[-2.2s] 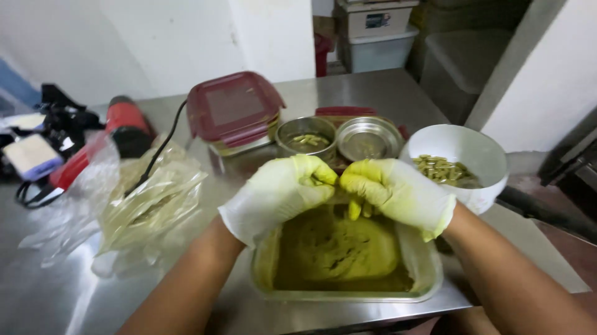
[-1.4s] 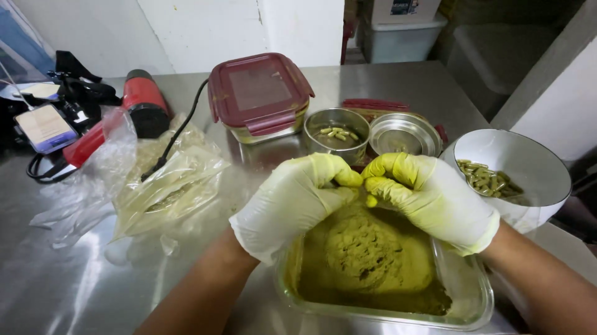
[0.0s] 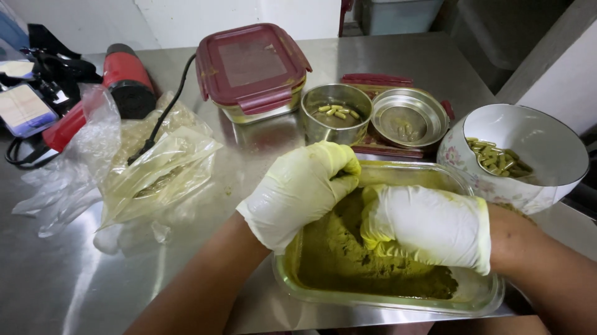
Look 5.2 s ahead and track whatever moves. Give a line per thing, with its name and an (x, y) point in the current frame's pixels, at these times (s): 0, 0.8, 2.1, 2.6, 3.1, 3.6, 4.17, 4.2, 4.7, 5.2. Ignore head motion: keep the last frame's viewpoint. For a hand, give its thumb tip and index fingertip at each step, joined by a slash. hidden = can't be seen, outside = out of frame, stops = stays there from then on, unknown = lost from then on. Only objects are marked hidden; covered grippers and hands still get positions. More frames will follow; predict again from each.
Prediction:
left hand: (351, 184)/(348, 185) (345, 183)/(347, 183) (346, 185)/(346, 185) (352, 184)/(350, 184) (352, 185)/(350, 182) (353, 185)/(351, 182) (353, 182)/(351, 183) (354, 181)/(352, 182) (355, 182)/(351, 181) (347, 184)/(359, 177)
right hand: (384, 216)/(361, 203) (357, 246)/(352, 240) (412, 219)/(378, 216) (387, 238)/(375, 242) (376, 224)/(349, 215) (365, 204)/(326, 172) (397, 220)/(371, 218) (392, 219)/(361, 212) (369, 208)/(325, 180) (372, 227)/(385, 231)

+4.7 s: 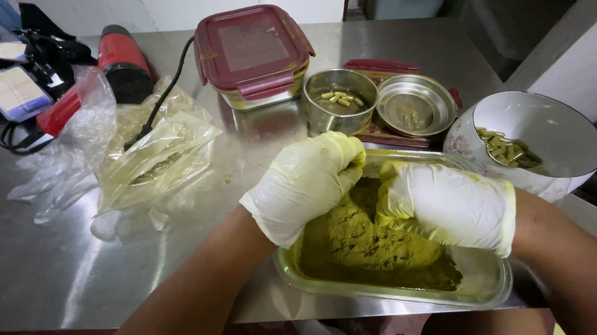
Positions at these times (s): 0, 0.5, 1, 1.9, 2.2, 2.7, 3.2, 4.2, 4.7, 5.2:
small green powder capsule: hidden hidden (390, 158) (383, 153) (381, 154) (378, 163) hidden hidden hidden hidden
left hand: (359, 170)/(355, 169) (351, 171)/(364, 164) (376, 171)/(380, 151) (379, 165)/(383, 149) (377, 160)/(385, 146) (376, 160)/(378, 158) (334, 126)/(344, 137) (417, 117)/(405, 110) (343, 154)/(347, 161) (371, 175)/(380, 165)
right hand: (375, 195)/(329, 167) (376, 216)/(389, 220) (404, 163)/(401, 152) (395, 156)/(395, 153) (392, 159)/(393, 158) (380, 181)/(395, 179) (396, 258)/(380, 240) (442, 163)/(372, 179) (384, 174)/(367, 175) (385, 167)/(365, 172)

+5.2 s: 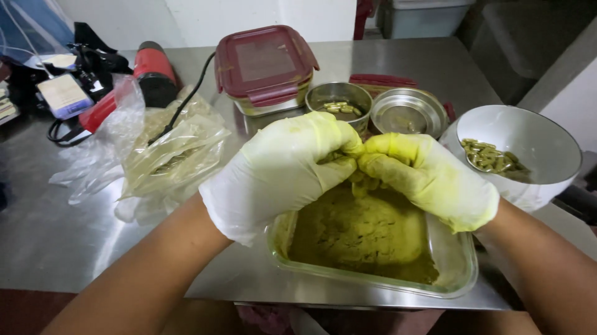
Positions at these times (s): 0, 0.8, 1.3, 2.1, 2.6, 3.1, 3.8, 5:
left hand: (347, 165)/(356, 157) (332, 169)/(341, 169) (337, 169)/(340, 169) (335, 175)/(336, 163) (331, 174)/(332, 168) (332, 177)/(335, 169) (333, 177)/(331, 174) (330, 178)/(334, 171)
right hand: (365, 162)/(349, 167) (408, 217)/(399, 218) (362, 205)/(342, 189) (376, 222)/(358, 212) (356, 245)/(357, 251) (355, 226)/(361, 218) (339, 212)/(306, 192) (346, 209)/(354, 216)

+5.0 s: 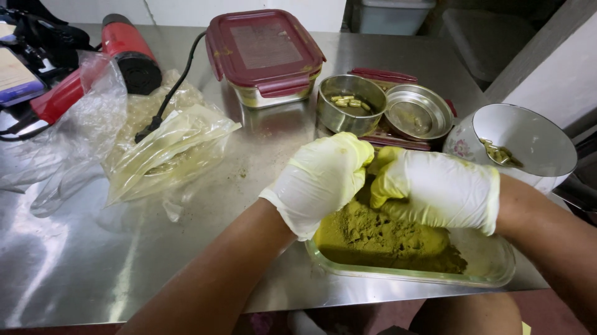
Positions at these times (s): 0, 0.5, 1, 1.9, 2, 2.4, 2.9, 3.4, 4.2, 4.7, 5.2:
left hand: (357, 174)/(360, 167) (361, 175)/(365, 164) (359, 178)/(368, 165) (389, 177)/(396, 160) (391, 179)/(397, 161) (401, 177)/(408, 160) (383, 165)/(390, 155) (386, 166)/(392, 160) (404, 179)/(413, 164) (402, 181)/(410, 162) (399, 176)/(407, 162)
right hand: (384, 206)/(395, 213) (378, 203)/(392, 208) (407, 220)/(402, 218) (425, 174)/(415, 165) (424, 171)/(415, 162) (419, 169)/(415, 157) (403, 202)/(407, 195) (405, 201)/(401, 197) (422, 171)/(420, 163) (416, 176)/(420, 168) (417, 172)/(423, 167)

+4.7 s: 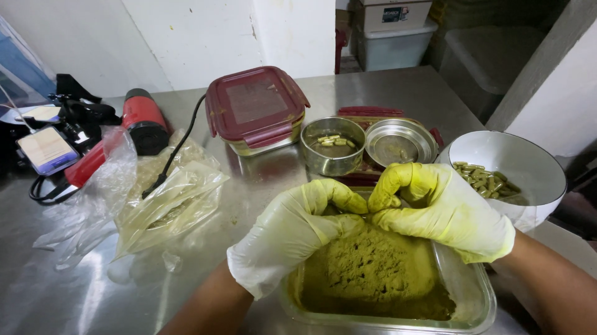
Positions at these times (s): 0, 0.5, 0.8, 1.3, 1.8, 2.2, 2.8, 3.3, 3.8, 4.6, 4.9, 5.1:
left hand: (358, 226)/(366, 205) (356, 220)/(364, 205) (358, 217)/(365, 204) (361, 218)/(368, 208) (355, 222)/(364, 216) (329, 153)/(328, 161) (407, 152)/(401, 153) (404, 140)/(391, 130) (371, 206)/(372, 194) (325, 240)/(331, 236) (335, 230)/(336, 228) (340, 232)/(344, 226)
right hand: (375, 218)/(377, 211) (372, 215)/(377, 211) (373, 217)/(374, 215) (380, 224)/(374, 221) (386, 230)/(369, 219) (386, 274)/(387, 260) (395, 271)/(382, 252) (383, 244)/(377, 236) (375, 200)/(366, 216) (384, 207)/(375, 226) stops

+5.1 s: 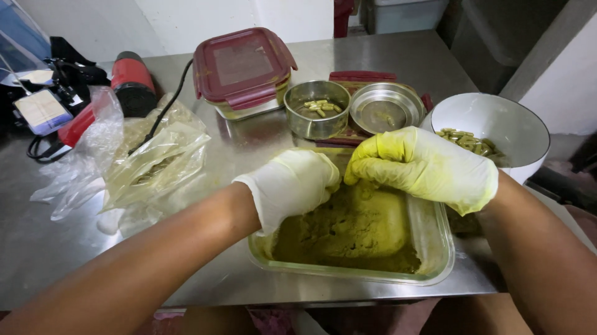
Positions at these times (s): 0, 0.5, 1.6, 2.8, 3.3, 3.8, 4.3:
left hand: (321, 196)/(326, 191) (321, 212)/(320, 209) (338, 200)/(335, 196) (335, 194)/(336, 192) (334, 192)/(335, 187) (336, 177)/(344, 166) (337, 183)/(342, 169)
right hand: (356, 169)/(349, 185) (359, 180)/(349, 188) (372, 187)/(362, 191) (376, 193)/(361, 193) (374, 193)/(364, 197) (362, 189)/(361, 192) (353, 191)/(355, 196)

